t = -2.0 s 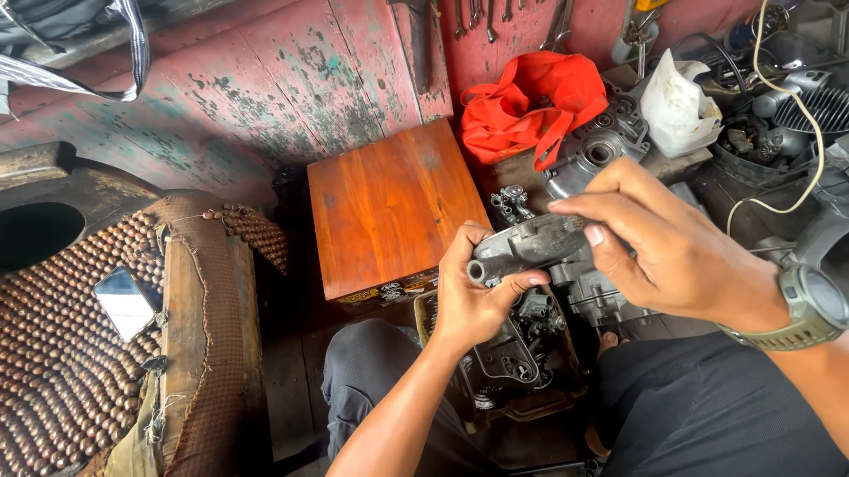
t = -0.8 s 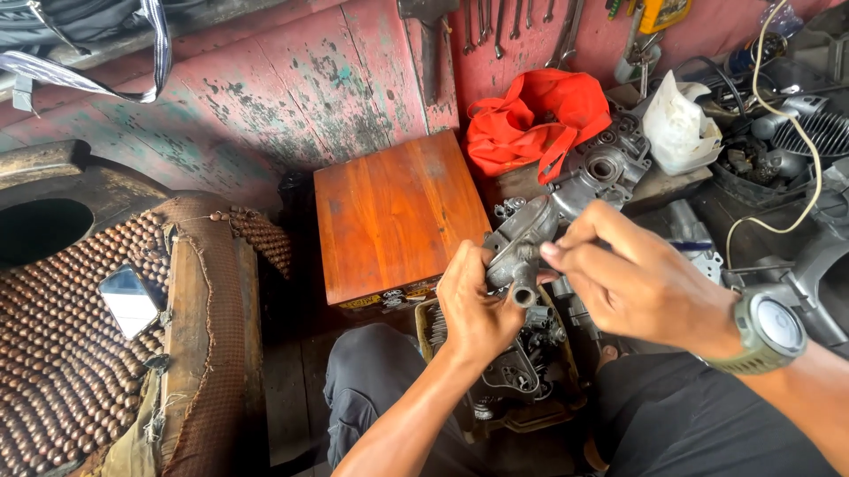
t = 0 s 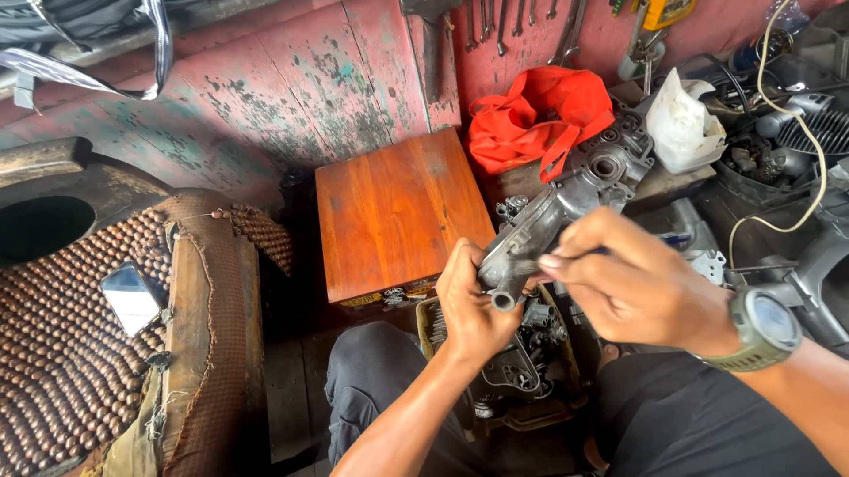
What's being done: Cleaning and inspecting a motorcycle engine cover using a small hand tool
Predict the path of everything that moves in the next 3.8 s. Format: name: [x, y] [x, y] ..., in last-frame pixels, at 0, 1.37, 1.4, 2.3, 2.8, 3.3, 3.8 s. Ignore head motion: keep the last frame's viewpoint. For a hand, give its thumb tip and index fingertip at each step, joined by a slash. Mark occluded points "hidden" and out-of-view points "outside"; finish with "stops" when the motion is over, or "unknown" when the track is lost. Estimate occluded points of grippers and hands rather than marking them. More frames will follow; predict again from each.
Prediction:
small blue-handled wire brush: [604, 254] [595, 257] [595, 257] [614, 258] [594, 263] [601, 261] [624, 230]
left hand: [534, 270]/[485, 283] [548, 283]/[484, 284] [549, 285]/[485, 285] [550, 292]/[482, 286] [542, 278]/[486, 289] [543, 271]/[482, 281] [549, 279]/[483, 286]
right hand: [553, 276]/[552, 265] [563, 282]/[566, 278] [559, 284]/[565, 284] [571, 283]/[593, 283] [547, 283]/[545, 273] [559, 260]/[589, 284] [587, 239]/[602, 249]

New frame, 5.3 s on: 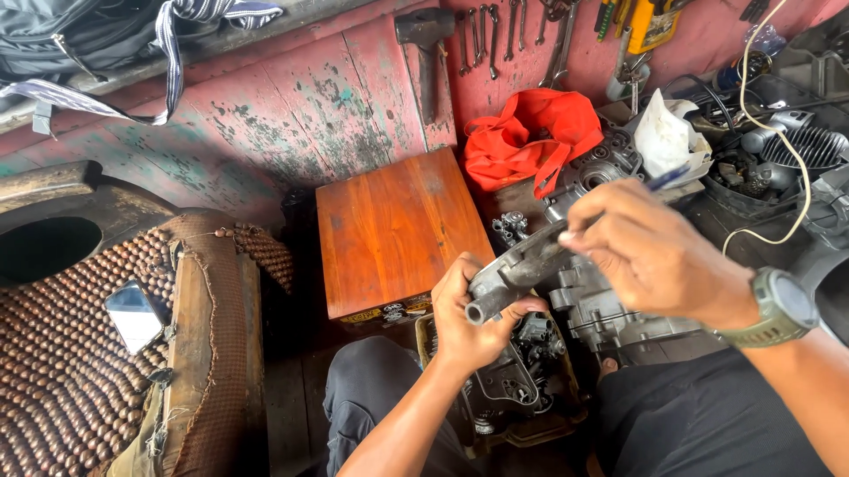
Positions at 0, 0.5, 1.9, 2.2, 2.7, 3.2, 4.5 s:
small blue-handled wire brush: [608, 212] [605, 215] [607, 219] [621, 210] [626, 208] [600, 231] [609, 246]
left hand: [542, 305]/[480, 298] [540, 306]/[483, 297] [521, 284]/[493, 289] [517, 285]/[493, 289] [516, 286]/[493, 287] [527, 280]/[492, 287] [532, 289]/[493, 287]
right hand: [574, 247]/[583, 253] [589, 227]/[593, 242] [570, 246]/[567, 249] [588, 230]/[582, 233] [578, 232]/[578, 235] [559, 257]/[565, 260] [556, 265]/[571, 272]

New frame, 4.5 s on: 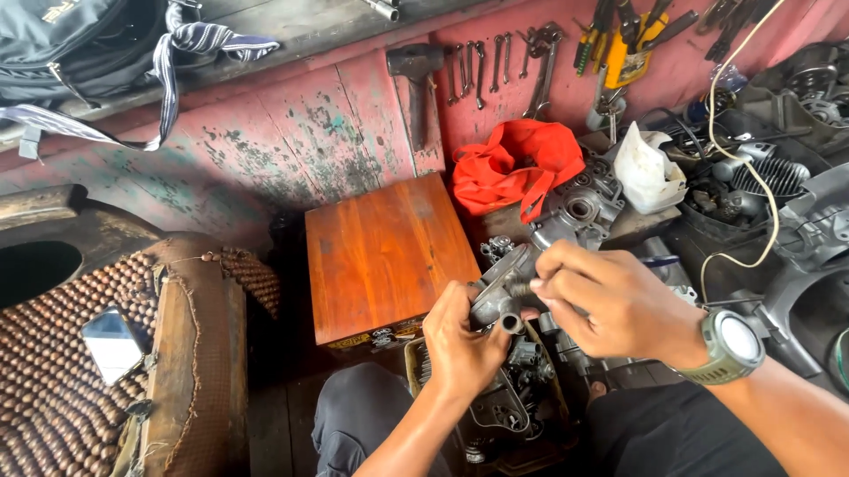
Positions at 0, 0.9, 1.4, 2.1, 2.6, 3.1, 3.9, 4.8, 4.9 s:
small blue-handled wire brush: [594, 273] [569, 281] [559, 286] [571, 282] [576, 280] [572, 274] [574, 265] [559, 288] [573, 264]
right hand: [544, 291]/[559, 298] [540, 286]/[551, 282] [524, 292]/[515, 264] [536, 284]/[541, 282] [532, 273]/[545, 283] [540, 267]/[550, 268] [550, 272]/[557, 259] [537, 294]/[549, 284] [549, 264]/[561, 259]

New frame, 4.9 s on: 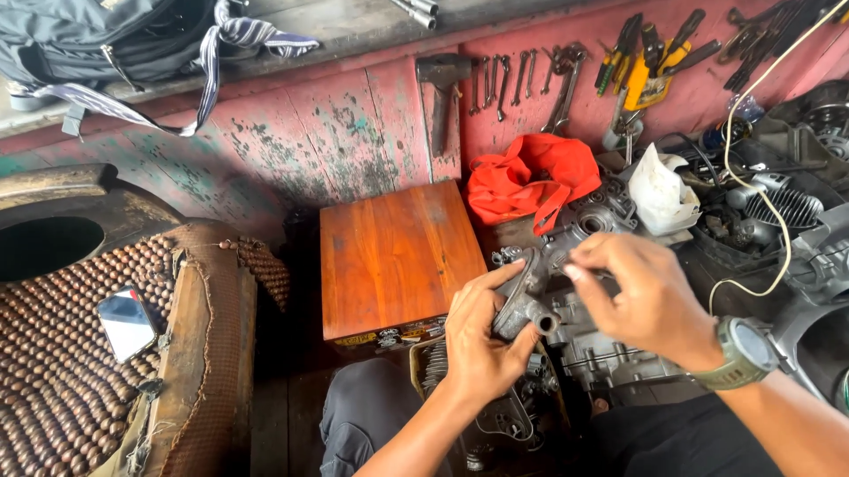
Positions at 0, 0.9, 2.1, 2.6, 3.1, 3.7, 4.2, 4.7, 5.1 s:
small blue-handled wire brush: [594, 273] [584, 297] [607, 278] [598, 276] [586, 289] [585, 295] [614, 274] [595, 273] [600, 270]
left hand: [540, 327]/[504, 322] [541, 319]/[508, 324] [554, 320]/[514, 308] [544, 319]/[514, 314] [557, 325]/[520, 324] [551, 330]/[516, 321] [554, 333]/[518, 325] [552, 327]/[518, 325] [544, 320]/[516, 318]
right hand: [571, 272]/[583, 268] [556, 301]/[565, 299] [578, 278]/[579, 268] [553, 276]/[571, 272] [545, 290]/[565, 285] [545, 298]/[566, 286] [577, 279]/[588, 267] [573, 276]/[577, 276] [577, 277]/[574, 271]

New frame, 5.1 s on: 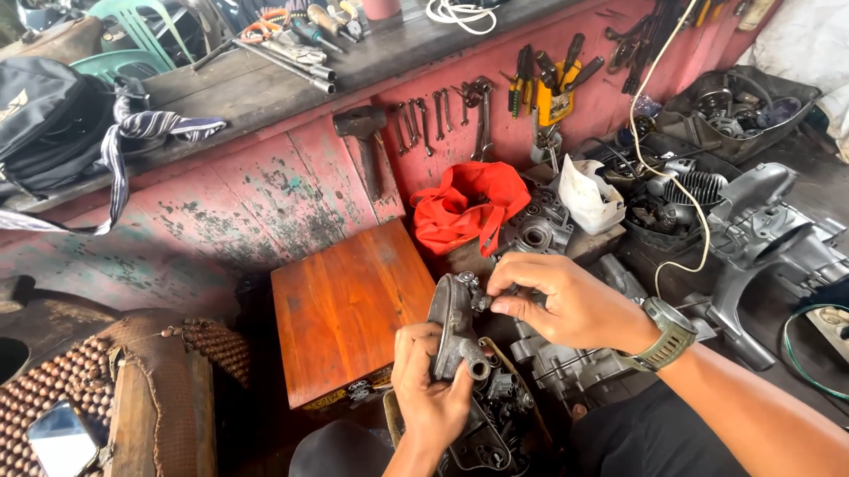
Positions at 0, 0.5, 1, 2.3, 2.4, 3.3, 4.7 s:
small blue-handled wire brush: [515, 294] [517, 290] [516, 292] [511, 292] [511, 291] [507, 289] [493, 315]
left hand: [474, 352]/[452, 354] [477, 346]/[457, 351] [484, 347]/[461, 328] [489, 352]/[457, 335] [489, 354]/[456, 338] [480, 349]/[443, 336] [481, 354]/[442, 347]
right hand: [496, 305]/[493, 299] [496, 304]/[498, 296] [497, 304]/[498, 298] [497, 309]/[498, 300] [498, 308]/[499, 300] [489, 308]/[489, 291] [460, 333]/[479, 326]

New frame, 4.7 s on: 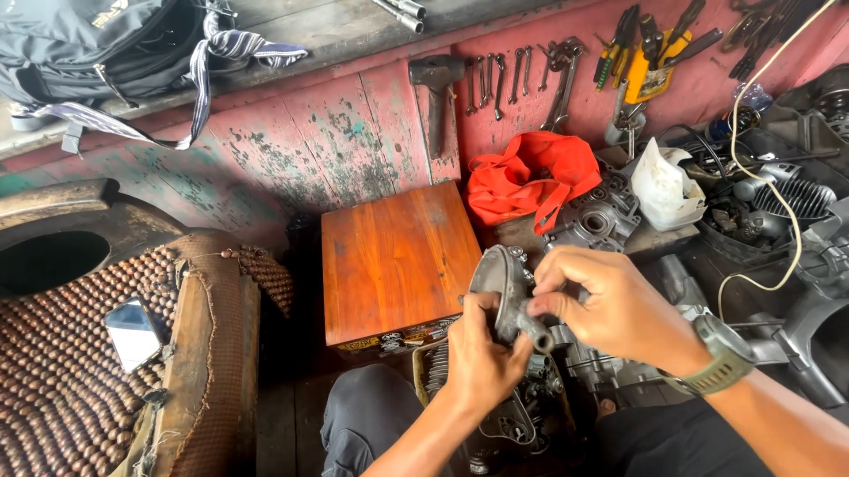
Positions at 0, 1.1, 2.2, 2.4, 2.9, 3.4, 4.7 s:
grey metal engine cover: [505, 294] [500, 290] [498, 288] [490, 286] [490, 282] [494, 290] [493, 295]
left hand: [537, 329]/[498, 315] [525, 326]/[496, 307] [534, 324]/[501, 304] [528, 330]/[502, 301] [527, 328]/[517, 307] [530, 334]/[522, 314] [522, 334]/[531, 300]
right hand: [528, 303]/[548, 300] [549, 281]/[566, 282] [536, 297]/[549, 305] [549, 308]/[567, 305] [567, 304]/[588, 286] [575, 311]/[580, 297] [566, 318]/[580, 304]

